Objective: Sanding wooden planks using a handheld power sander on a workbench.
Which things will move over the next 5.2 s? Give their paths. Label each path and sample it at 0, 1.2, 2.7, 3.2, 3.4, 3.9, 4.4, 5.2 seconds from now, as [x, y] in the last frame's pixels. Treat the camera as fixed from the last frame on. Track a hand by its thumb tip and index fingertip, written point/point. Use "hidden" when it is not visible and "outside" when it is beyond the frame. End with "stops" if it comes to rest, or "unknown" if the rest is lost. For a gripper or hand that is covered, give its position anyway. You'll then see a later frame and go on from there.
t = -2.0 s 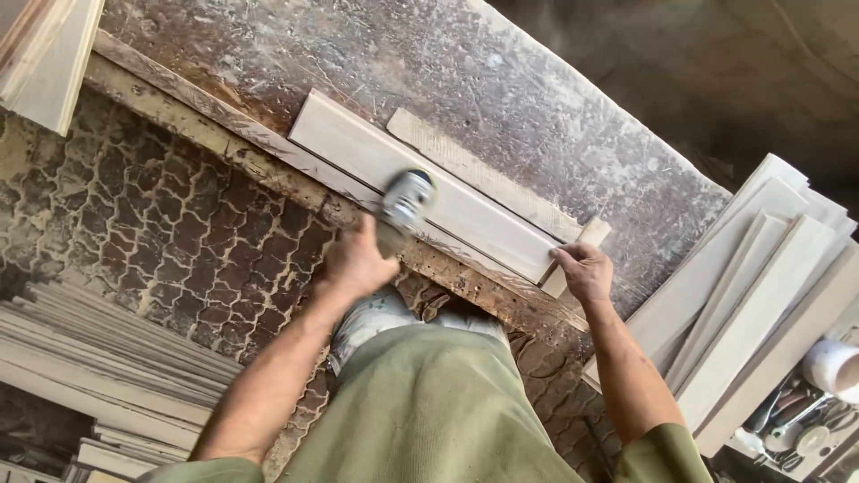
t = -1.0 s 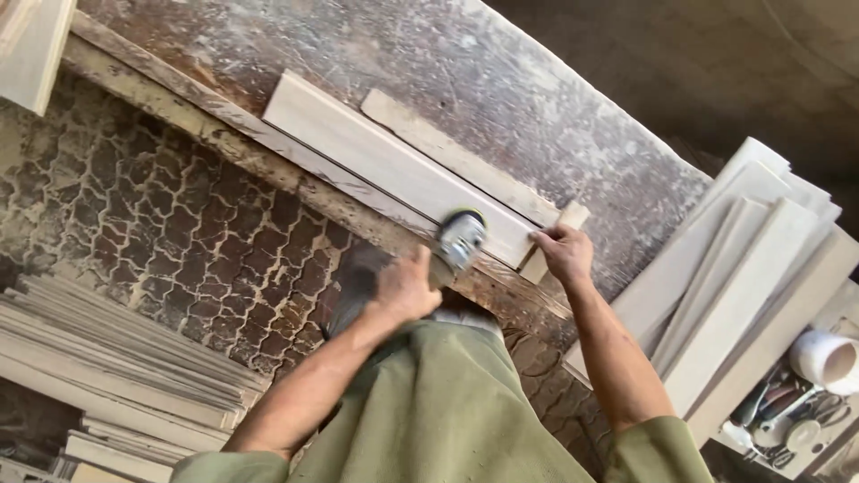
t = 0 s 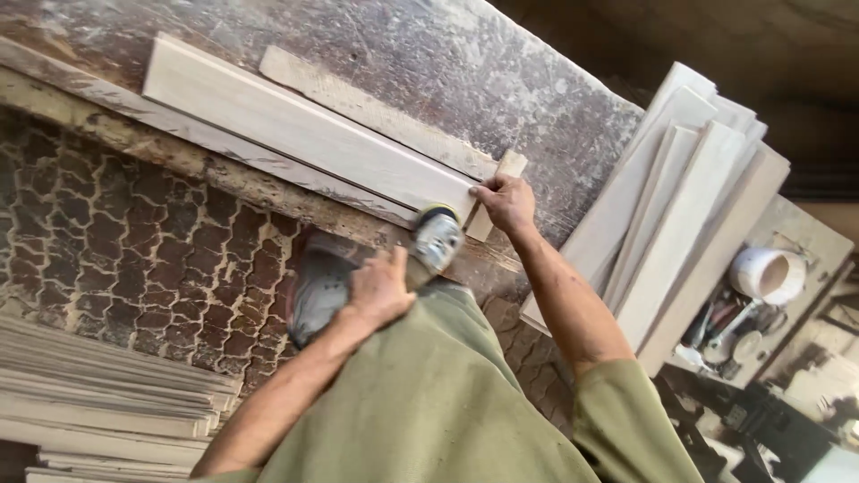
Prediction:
handheld power sander: [429, 248] [296, 207] hidden hidden hidden [255, 258] [243, 282] [147, 204]
pale wooden plank: [311, 130] [243, 181] outside hidden hidden hidden hidden hidden
pale wooden plank: [679, 235] [679, 235] [679, 235] [679, 235] [679, 235] [734, 231] [670, 145] [341, 93]
left hand: [409, 294]/[396, 256] [306, 256]/[283, 229] unknown
right hand: [475, 194]/[479, 193] [471, 206]/[474, 198] outside [412, 128]/[426, 108] [635, 231]/[684, 234] [685, 253]/[719, 240] [646, 218]/[646, 187] [349, 150]/[354, 104]

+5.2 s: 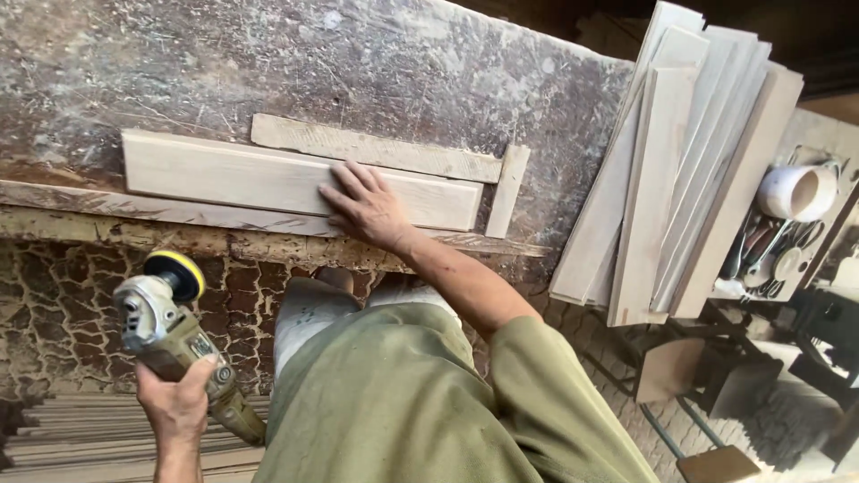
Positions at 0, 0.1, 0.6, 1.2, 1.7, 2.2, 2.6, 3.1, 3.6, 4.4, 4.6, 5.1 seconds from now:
handheld power sander: [177, 342] [172, 315] [155, 260] [464, 239] [273, 235] [303, 234] [429, 230] [330, 238] [255, 253] [256, 248] [154, 269] [403, 243]
pale wooden plank: [303, 181] [328, 183] [329, 217] [332, 200] [347, 204] [333, 189] [321, 186] [331, 202] [299, 198] [315, 201] [309, 202] [288, 181]
left hand: [208, 359]/[174, 325] [207, 341]/[166, 309] [206, 284]/[159, 276] [465, 282]/[441, 254] [301, 272]/[265, 254] [323, 270]/[287, 248] [431, 271]/[406, 244] [344, 282]/[311, 259] [280, 287]/[246, 268] [279, 293]/[248, 278] [199, 293]/[156, 282] [401, 290]/[375, 255]
right hand: [327, 223]/[319, 182] [362, 218]/[350, 188] [460, 252]/[456, 230] [510, 246]/[516, 231] [480, 231]/[490, 225] [476, 228]/[483, 221] [491, 226]/[496, 215] [480, 209]/[489, 193] [466, 198]/[468, 192] [475, 200]/[484, 195] [469, 198]/[479, 191] [453, 188]/[461, 186]

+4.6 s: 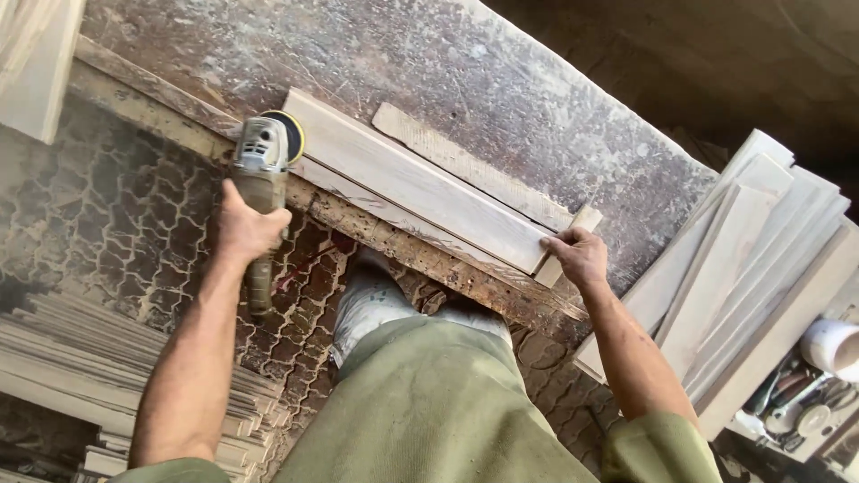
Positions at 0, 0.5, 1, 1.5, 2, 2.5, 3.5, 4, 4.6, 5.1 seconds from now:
handheld power sander: [262, 177] [472, 256] [347, 200] [351, 205] [469, 250] [286, 207] hidden hidden [291, 246] [303, 293]
pale wooden plank: [417, 181] [407, 157] [415, 171] [408, 146] [407, 150] [423, 196] [203, 10] hidden hidden hidden
pinkish wooden plank: [706, 284] [706, 284] [706, 284] [706, 284] [706, 284] [706, 284] [706, 284] [706, 284] [725, 298] [722, 292]
left hand: [287, 215]/[254, 190] [453, 297]/[442, 256] [347, 249]/[321, 218] [357, 243]/[330, 210] [447, 290]/[437, 256] [303, 245]/[288, 218] unknown
right hand: [541, 244]/[552, 243] [530, 230]/[538, 231] [545, 238]/[554, 239] [537, 226]/[543, 227] [533, 219]/[541, 223] [436, 191]/[447, 156] outside [396, 122]/[406, 108] [680, 299]/[726, 318] [701, 298]/[711, 309]

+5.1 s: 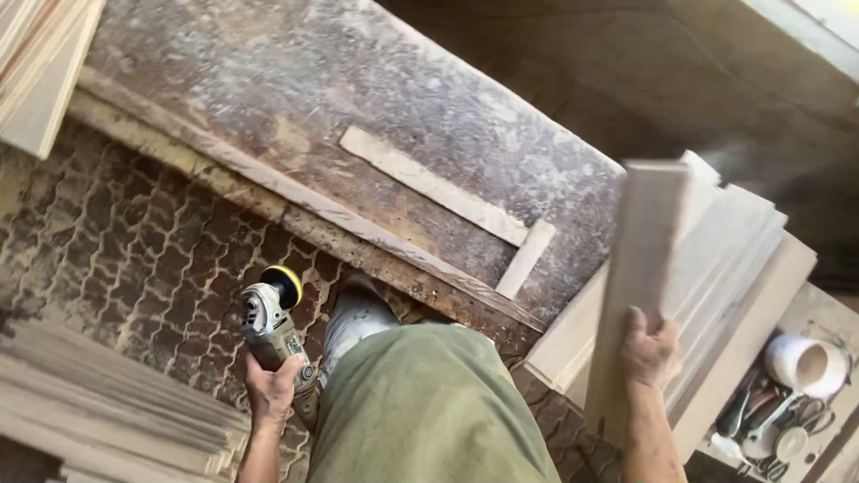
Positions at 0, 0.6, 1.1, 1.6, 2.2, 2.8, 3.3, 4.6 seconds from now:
handheld power sander: [277, 338] [239, 317] [270, 206] [413, 237] [437, 252] [319, 216] [467, 296] [309, 213]
pinkish wooden plank: [635, 298] [361, 182] [394, 219] [410, 212] [410, 212] [410, 212] [410, 212] [410, 221]
left hand: [297, 356]/[280, 339] [260, 341]/[240, 321] [284, 239]/[262, 218] [413, 277]/[392, 251] [433, 293]/[410, 261] [332, 253]/[307, 226] [455, 334]/[439, 295] [324, 253]/[299, 228]
right hand: [631, 305]/[645, 314] [372, 196]/[386, 177] [486, 271]/[486, 256] [499, 298]/[511, 284] [528, 295]/[536, 286] [521, 264]/[524, 270] [514, 255]/[517, 266] [524, 267]/[541, 273]

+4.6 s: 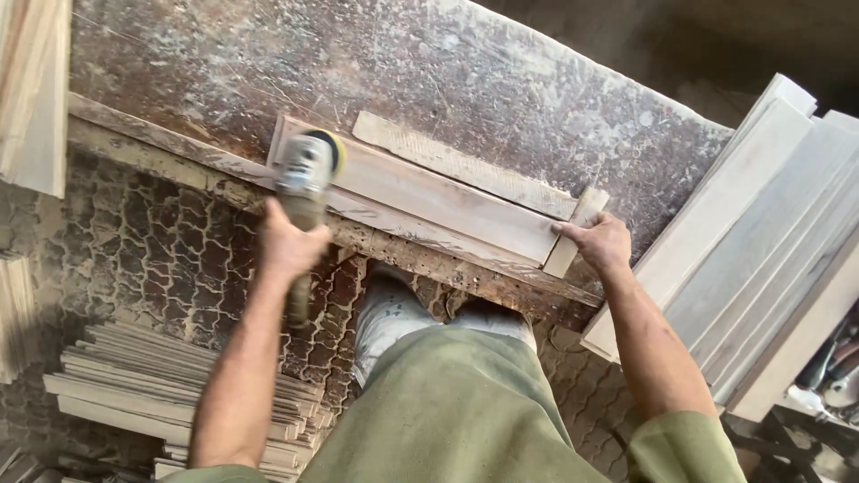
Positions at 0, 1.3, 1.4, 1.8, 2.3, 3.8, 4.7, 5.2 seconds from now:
handheld power sander: [303, 192] [264, 190] [315, 191] [492, 267] [254, 203] [239, 279] [238, 347] [246, 320]
pinkish wooden plank: [416, 192] [390, 175] [381, 162] [385, 174] [385, 181] [377, 222] [62, 94] hidden
left hand: [324, 235]/[296, 209] [291, 225]/[260, 202] [329, 235]/[304, 209] [468, 303]/[457, 268] [282, 240]/[255, 220] [266, 302]/[248, 284] [248, 361]/[251, 363] unknown
right hand: [556, 231]/[578, 237] [537, 213]/[560, 216] [532, 212]/[554, 216] [528, 212]/[552, 217] [540, 215]/[562, 221] [395, 208]/[401, 171] [166, 68]/[188, 69] [172, 102]/[182, 92]

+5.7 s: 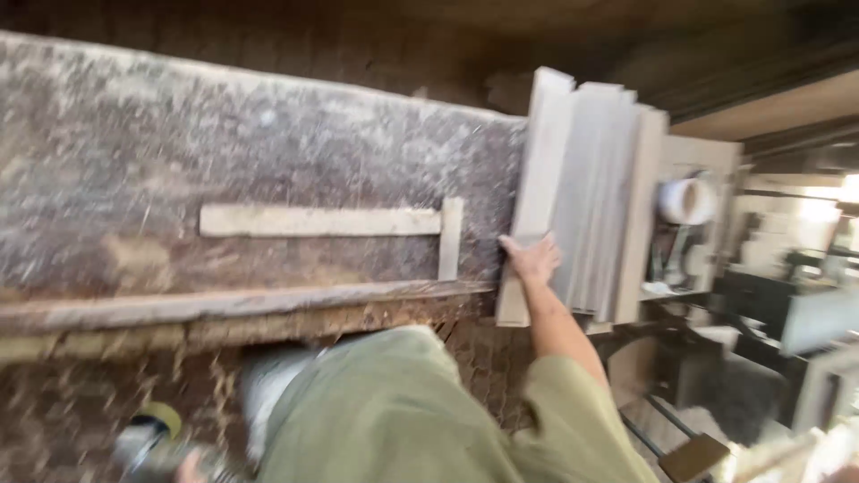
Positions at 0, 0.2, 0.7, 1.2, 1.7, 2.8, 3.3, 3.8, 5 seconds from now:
handheld power sander: [154, 453] [226, 435] [264, 447] [219, 459] [139, 350] [316, 305] [187, 328] [232, 316] [170, 358]
pale wooden plank: [534, 199] [551, 201] [349, 286] [306, 268] [310, 281] [317, 279] [320, 276] [314, 272] [320, 284]
left hand: [215, 457]/[207, 432] [246, 436]/[230, 445] [292, 453]/[276, 459] [255, 462]/[221, 465] [183, 372]/[138, 366] [335, 344]/[299, 328] [227, 360]/[186, 351] [262, 349]/[220, 334] [218, 375]/[166, 371]
right hand: [505, 238]/[553, 231] [516, 242]/[558, 224] [380, 300]/[353, 270] [350, 293]/[340, 263] [425, 289]/[411, 280] [452, 276]/[456, 267] [440, 271]/[451, 260] [443, 264]/[450, 258] [445, 255]/[450, 248]

